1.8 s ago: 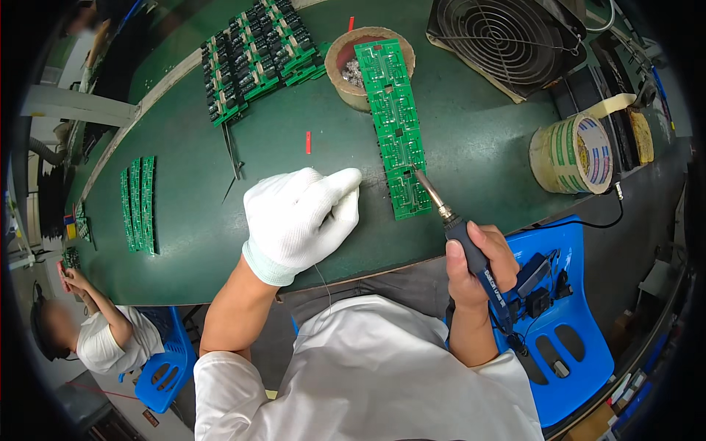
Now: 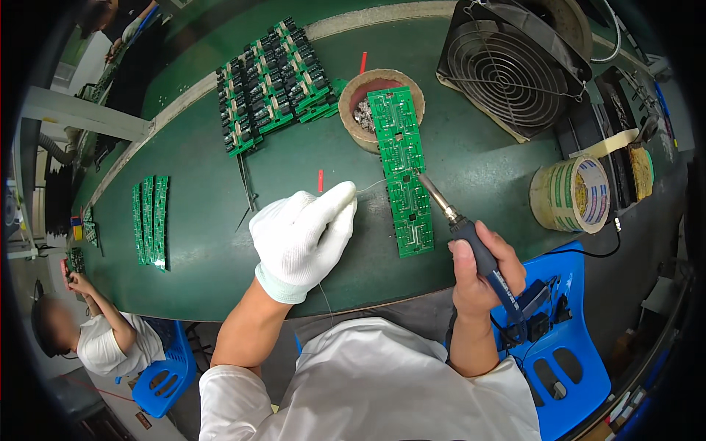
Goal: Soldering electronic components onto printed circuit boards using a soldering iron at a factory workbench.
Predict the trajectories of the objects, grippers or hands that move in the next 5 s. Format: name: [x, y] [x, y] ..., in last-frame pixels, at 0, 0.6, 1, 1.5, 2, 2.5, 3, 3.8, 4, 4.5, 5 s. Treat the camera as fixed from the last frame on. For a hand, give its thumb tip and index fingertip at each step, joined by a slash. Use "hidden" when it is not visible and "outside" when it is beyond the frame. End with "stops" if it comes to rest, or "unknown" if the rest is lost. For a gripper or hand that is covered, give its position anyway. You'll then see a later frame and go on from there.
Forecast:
blue-handled soldering iron: [467, 237] [460, 236] [459, 237] [454, 238] [590, 277] [515, 191] [473, 198] [468, 194] [470, 195] [465, 195] [486, 200]
thin solder wire: [360, 191] [361, 191] [360, 190] [356, 187] [339, 190] [333, 136] [354, 151] [359, 147] [362, 147] [359, 145] [350, 142]
left hand: [340, 202]/[348, 190] [337, 200]/[349, 189] [343, 200]/[350, 188] [333, 197]/[345, 184] [320, 199]/[326, 185] [311, 158]/[320, 139] [337, 165]/[344, 153] [341, 166]/[349, 146] [345, 167]/[352, 146] [342, 164]/[350, 143] [334, 162]/[341, 141]
right hand: [455, 245]/[476, 230] [449, 245]/[470, 229] [448, 246]/[468, 228] [448, 248]/[467, 231] [578, 291]/[599, 280] [506, 209]/[531, 183] [462, 205]/[481, 184] [453, 205]/[473, 186] [457, 205]/[475, 184] [457, 205]/[475, 183] [475, 212]/[492, 190]

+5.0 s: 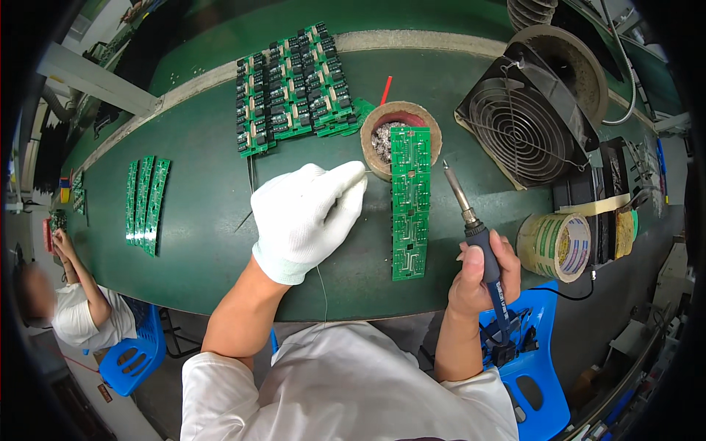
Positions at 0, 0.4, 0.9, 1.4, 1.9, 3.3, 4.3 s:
blue-handled soldering iron: [479, 240] [478, 239] [524, 216] [494, 246] [503, 250] [501, 237] [434, 211]
long green circuit board strip: [410, 204] [410, 204] [410, 204] [410, 204] [410, 204] [211, 134] [313, 251]
thin solder wire: [367, 171] [318, 143] [302, 138] [283, 132] [294, 310] [162, 146] [227, 237]
left hand: [348, 186]/[360, 169] [310, 157]/[312, 141] [55, 346]/[45, 335] [245, 190]/[263, 151] [392, 234]/[427, 212] [186, 179]/[179, 151] [254, 280]/[250, 248]
right hand: [467, 250]/[486, 232] [470, 251]/[490, 234] [520, 229]/[531, 214] [487, 254]/[506, 238] [490, 258]/[512, 245] [475, 250]/[502, 229] [400, 235]/[439, 203]

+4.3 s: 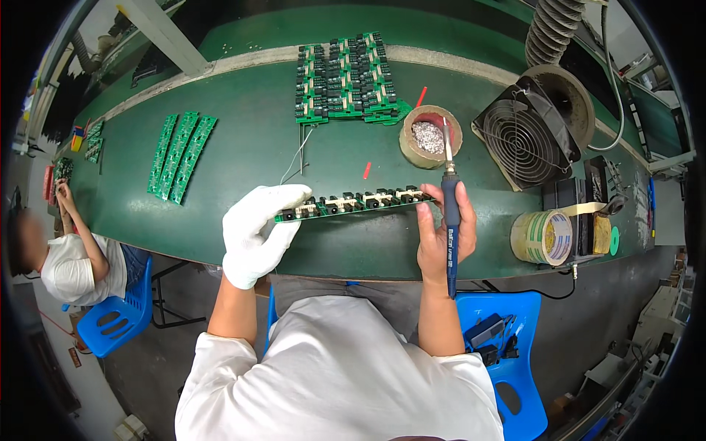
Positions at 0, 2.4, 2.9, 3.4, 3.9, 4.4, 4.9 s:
blue-handled soldering iron: [450, 190] hidden [605, 395] [486, 228] [474, 206] [460, 211] [387, 187]
long green circuit board strip: [355, 204] [355, 205] [358, 209] [357, 210] [354, 208] [355, 213] [331, 205]
thin solder wire: [282, 181] [293, 183] [303, 186] [302, 186] [298, 187] [299, 188] [289, 174]
left hand: [296, 224]/[304, 192] [299, 214]/[306, 195] [305, 218]/[311, 199] [308, 219]/[314, 200] [304, 219]/[310, 199] [307, 224]/[313, 201] [314, 221]/[310, 189]

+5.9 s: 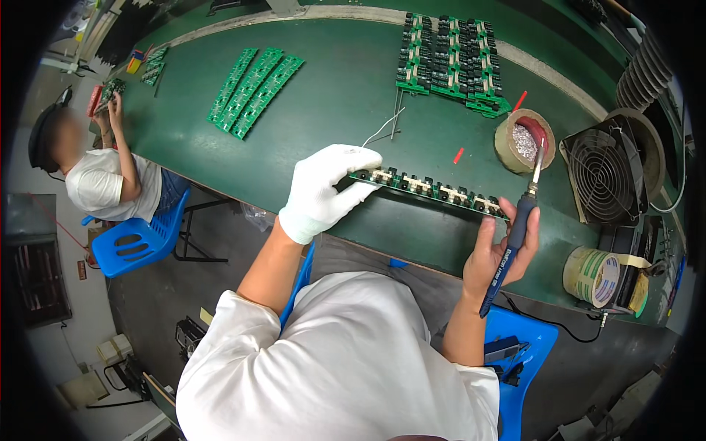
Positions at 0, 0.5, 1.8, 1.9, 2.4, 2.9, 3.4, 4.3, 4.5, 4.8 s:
blue-handled soldering iron: [524, 211] [520, 205] [522, 209] [519, 210] [517, 207] [517, 206] [522, 210] [520, 237] [522, 241] [528, 245]
long green circuit board strip: [431, 192] [427, 189] [429, 190] [427, 191] [427, 193] [428, 191] [434, 191] [516, 184] [520, 185] [522, 185]
thin solder wire: [364, 144] [357, 142] [354, 141] [350, 141] [344, 149] [347, 145] [357, 138] [521, 103] [524, 106] [535, 85]
left hand: [371, 187]/[377, 159] [370, 187]/[373, 159] [370, 186]/[370, 157] [367, 188]/[369, 158] [365, 196]/[367, 165] [363, 190]/[368, 159] [369, 185]/[374, 154] [518, 135]/[524, 125] [519, 133]/[524, 124] [514, 114]/[524, 101]
right hand: [488, 223]/[534, 206] [488, 220]/[530, 202] [486, 222]/[529, 205] [484, 222]/[528, 205] [483, 219]/[525, 201] [484, 221]/[525, 201] [485, 223]/[529, 209] [472, 246]/[527, 233] [475, 248]/[531, 237] [482, 250]/[536, 241]

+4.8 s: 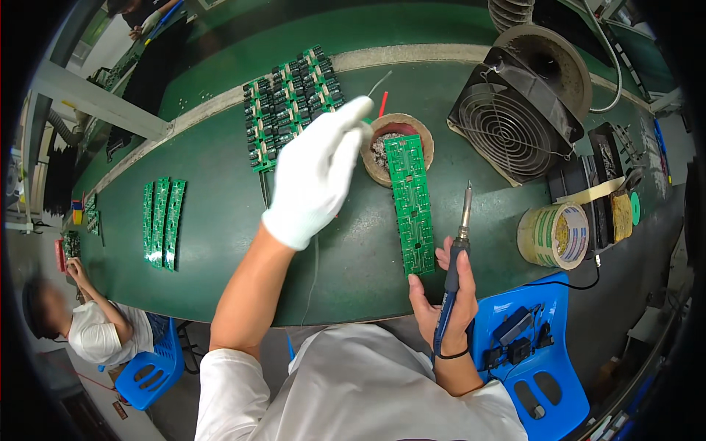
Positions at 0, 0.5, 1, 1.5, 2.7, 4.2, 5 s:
blue-handled soldering iron: [459, 252] [451, 251] [491, 235] [472, 239] [451, 260] [457, 292] [459, 308]
thin solder wire: [370, 95] [336, 174] [340, 178] [362, 197] [377, 202] [383, 241] [388, 262]
left hand: [361, 143]/[367, 120] [324, 192]/[327, 173] [325, 194]/[328, 180] [346, 210]/[356, 198] [356, 213]/[367, 203] [363, 231]/[373, 228] [361, 249]/[377, 254]
right hand: [416, 277]/[460, 249] [411, 278]/[456, 245] [469, 253]/[503, 223] [460, 253]/[480, 228] [445, 269]/[463, 254] [444, 299]/[465, 281] [446, 313]/[466, 297]

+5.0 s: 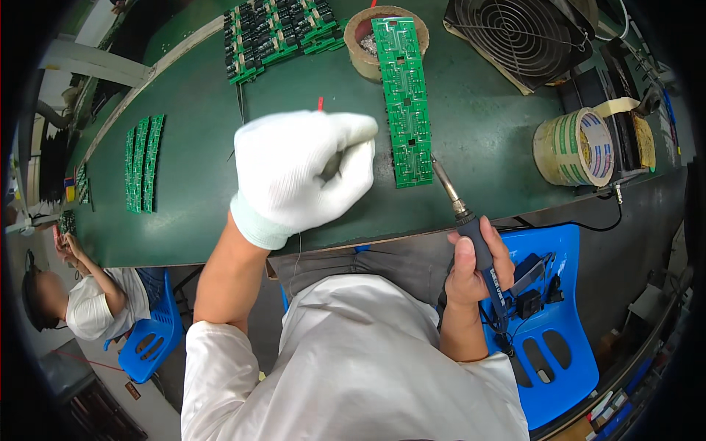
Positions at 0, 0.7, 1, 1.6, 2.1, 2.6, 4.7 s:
blue-handled soldering iron: [471, 232] [452, 234] [448, 234] [445, 236] [452, 240] [561, 237] [463, 248]
thin solder wire: [375, 154] [375, 172] [376, 172] [375, 165] [373, 160] [384, 165] [388, 169]
left hand: [341, 141]/[359, 142] [351, 170]/[366, 167] [355, 172]/[368, 167] [353, 169]/[366, 164] [353, 166]/[364, 160] [362, 168]/[374, 162] [366, 173]/[378, 168]
right hand: [454, 239]/[478, 218] [438, 240]/[456, 222] [436, 241]/[454, 222] [433, 242]/[454, 223] [446, 248]/[467, 230] [544, 247]/[569, 235] [456, 255]/[476, 237]

